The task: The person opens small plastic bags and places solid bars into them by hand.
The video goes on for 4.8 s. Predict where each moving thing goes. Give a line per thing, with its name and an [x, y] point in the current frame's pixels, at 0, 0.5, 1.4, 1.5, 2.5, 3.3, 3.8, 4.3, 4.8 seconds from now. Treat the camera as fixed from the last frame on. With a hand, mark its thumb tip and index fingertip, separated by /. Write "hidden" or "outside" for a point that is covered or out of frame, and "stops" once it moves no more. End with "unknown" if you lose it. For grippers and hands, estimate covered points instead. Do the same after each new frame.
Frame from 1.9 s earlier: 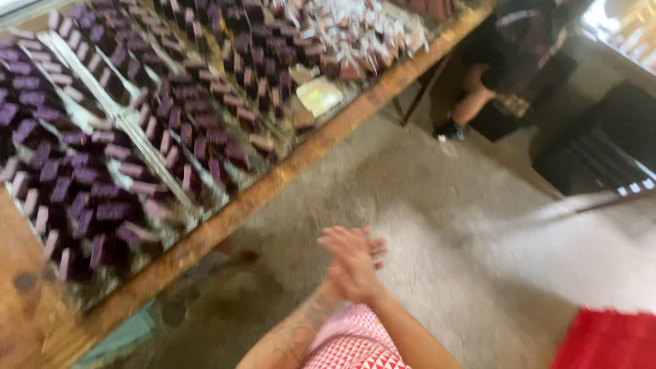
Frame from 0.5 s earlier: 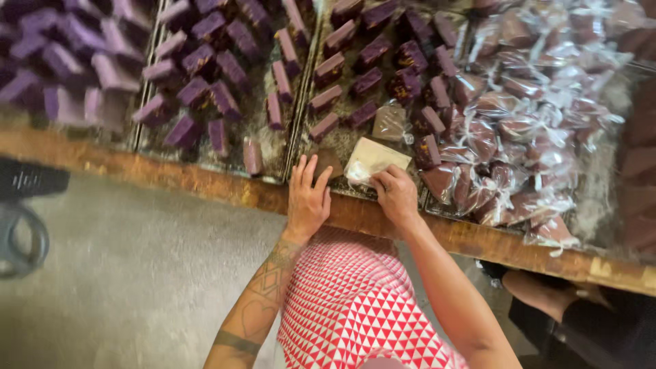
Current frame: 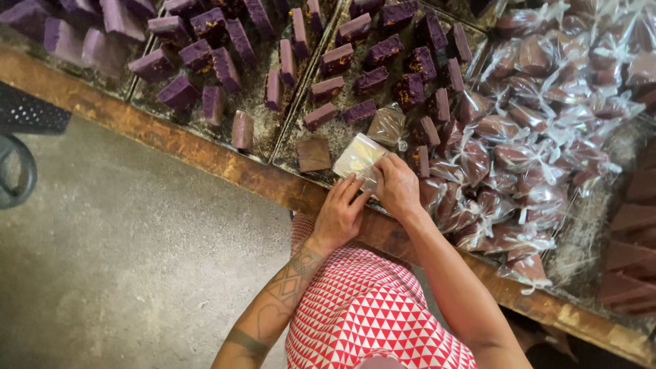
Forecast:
bunch of clear plastic bags: [360, 160] [360, 160] [359, 158] [375, 149] [363, 196] [262, 189] [244, 186] [165, 153] [377, 217]
small clear plastic bag: hidden hidden hidden hidden hidden hidden [281, 203] [351, 188] [383, 248]
left hand: [358, 209]/[367, 190] [357, 202]/[361, 186] [359, 207]/[365, 187] [366, 204]/[369, 183] [358, 181]/[361, 167] [272, 189]/[277, 168] [262, 190]/[268, 183] [169, 138]/[159, 135] [390, 225]/[388, 220]
right hand: [376, 169]/[378, 169] [371, 181]/[371, 163] [374, 167]/[376, 168] [395, 147]/[397, 151] [390, 176]/[393, 170] [286, 197]/[299, 175] [289, 194]/[298, 190] [393, 219]/[393, 224] [407, 247]/[406, 265]

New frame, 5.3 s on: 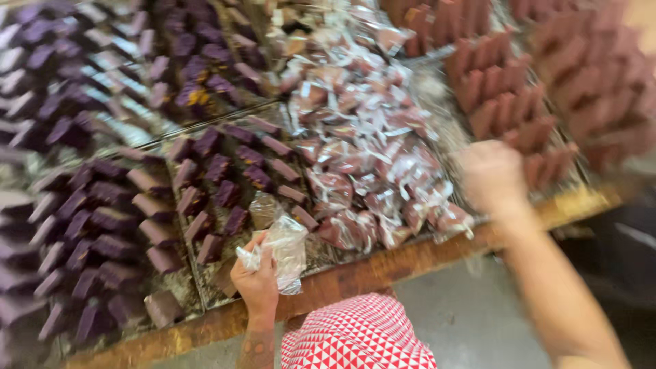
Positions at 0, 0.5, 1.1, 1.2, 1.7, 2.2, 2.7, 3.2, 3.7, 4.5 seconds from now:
bunch of clear plastic bags: [256, 256] [218, 275] [168, 329] [174, 347] outside outside outside outside outside outside
small clear plastic bag: [287, 249] [246, 250] [215, 247] [209, 257] [218, 314] [237, 320] [232, 340] [211, 312] outside [266, 350]
reddish-brown triangular bar: [473, 169] [466, 136] [247, 322] [203, 359] outside outside outside outside outside hidden
left hand: [269, 247]/[265, 235] [221, 256]/[213, 247] [175, 313]/[162, 295] [177, 344]/[167, 319] outside outside outside outside outside outside
right hand: [463, 173]/[453, 162] [481, 136]/[479, 128] [270, 320]/[246, 263] [233, 358]/[205, 286] outside outside outside outside outside outside

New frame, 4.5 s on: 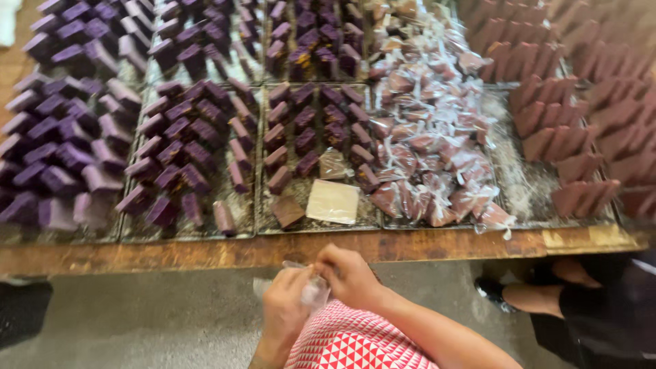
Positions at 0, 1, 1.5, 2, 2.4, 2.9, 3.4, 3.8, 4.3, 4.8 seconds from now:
bunch of clear plastic bags: [308, 293] [457, 161] [401, 162] [363, 182] [279, 191] [345, 218] [351, 204] [332, 179] [382, 145] [377, 222]
small clear plastic bag: [318, 292] [442, 202] [502, 106] [496, 99] stops
reddish-brown triangular bar: hidden [441, 204] [502, 108] [496, 99] stops
small clear plastic bag: hidden hidden hidden hidden [330, 186] [369, 241] [380, 205] [362, 178] [394, 117] [356, 212]
reddish-brown triangular bar: [565, 199] [565, 199] [565, 199] [565, 199] [565, 199] [565, 199] [553, 183] [544, 170] [390, 178] [360, 220]
left hand: [309, 289]/[312, 270] [458, 167]/[464, 155] [392, 149]/[394, 138] [357, 166]/[358, 163] [293, 182]/[287, 189] [369, 222]/[367, 222] [366, 196]/[366, 191] [342, 166]/[340, 162] [380, 140]/[384, 118] [378, 220]/[381, 205]
right hand: [320, 271]/[320, 267] [479, 183]/[482, 188] [525, 98]/[523, 101] [373, 150]/[372, 142] [359, 161]/[365, 162] [389, 225]/[401, 236] [557, 186]/[554, 171] [565, 165]/[565, 163] [413, 168]/[406, 123] [367, 214]/[369, 211]

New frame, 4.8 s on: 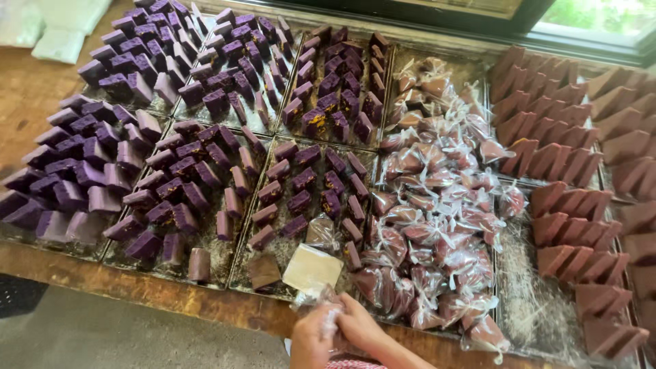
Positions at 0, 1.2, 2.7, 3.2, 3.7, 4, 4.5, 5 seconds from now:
bunch of clear plastic bags: [327, 323] [203, 359] outside outside [397, 326] [438, 308] [361, 316] [322, 299]
small clear plastic bag: [316, 301] [279, 358] [287, 361] [333, 337] [384, 343] [426, 321] [482, 262] [512, 254]
reddish-brown triangular bar: [328, 302] outside hidden hidden [384, 352] [425, 325] [482, 264] [512, 254]
left hand: [329, 321]/[337, 306] [204, 356]/[208, 351] outside/[260, 350] [339, 343]/[341, 353] [404, 329]/[406, 325] [430, 305]/[441, 295] [359, 295]/[368, 285] [313, 286]/[314, 278]
right hand: [329, 304]/[336, 299] [253, 363]/[247, 357] [272, 348]/[274, 348] [336, 358]/[347, 346] [415, 341]/[421, 339] [465, 322]/[470, 326] [512, 245]/[513, 245] [341, 287]/[337, 276]

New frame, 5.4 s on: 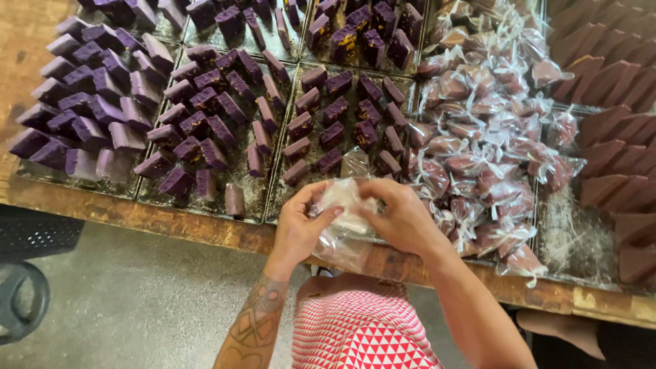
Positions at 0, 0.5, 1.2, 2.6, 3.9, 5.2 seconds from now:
bunch of clear plastic bags: [341, 223] [300, 229] [265, 271] [363, 214] [320, 279] [248, 313]
small clear plastic bag: hidden [329, 207] [335, 193] [370, 203] [310, 235] [293, 228]
reddish-brown triangular bar: [598, 191] [598, 191] [598, 191] [576, 178] [327, 231] [288, 227]
left hand: [337, 210]/[329, 198] [308, 221]/[301, 209] [273, 242]/[276, 246] [371, 205]/[366, 191] [326, 271]/[322, 249] [247, 313]/[252, 306]
right hand: [361, 205]/[363, 187] [326, 216]/[341, 209] [357, 224]/[376, 235] [606, 179]/[611, 172] [325, 248]/[326, 246] [300, 281]/[301, 282]

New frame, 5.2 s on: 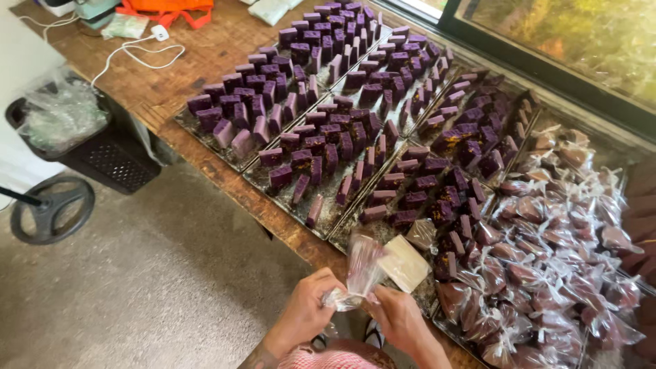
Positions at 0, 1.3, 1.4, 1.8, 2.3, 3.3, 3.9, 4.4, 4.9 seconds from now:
bunch of clear plastic bags: [336, 299] [372, 331] [381, 324] [417, 325] [451, 273] [419, 274] [480, 290] [436, 279] [425, 263]
small clear plastic bag: [363, 266] [368, 335] [375, 331] [410, 335] outside outside stops
reddish-brown triangular bar: [363, 262] [374, 337] [381, 333] [511, 356] outside outside stops
reddish-brown triangular bar: hidden outside outside outside outside outside outside outside [548, 324]
left hand: [336, 299]/[342, 296] [370, 318]/[385, 303] [380, 320]/[393, 302] [419, 323]/[430, 322] [449, 267]/[454, 254] [428, 304]/[423, 294] [468, 284]/[465, 279] [420, 273]/[422, 268] [410, 259]/[413, 252]
right hand: [373, 304]/[371, 306] [386, 303]/[387, 306] [398, 307]/[400, 305] [439, 344]/[442, 338] outside [427, 285]/[436, 299] [552, 340]/[545, 317] outside [571, 332]/[576, 325]

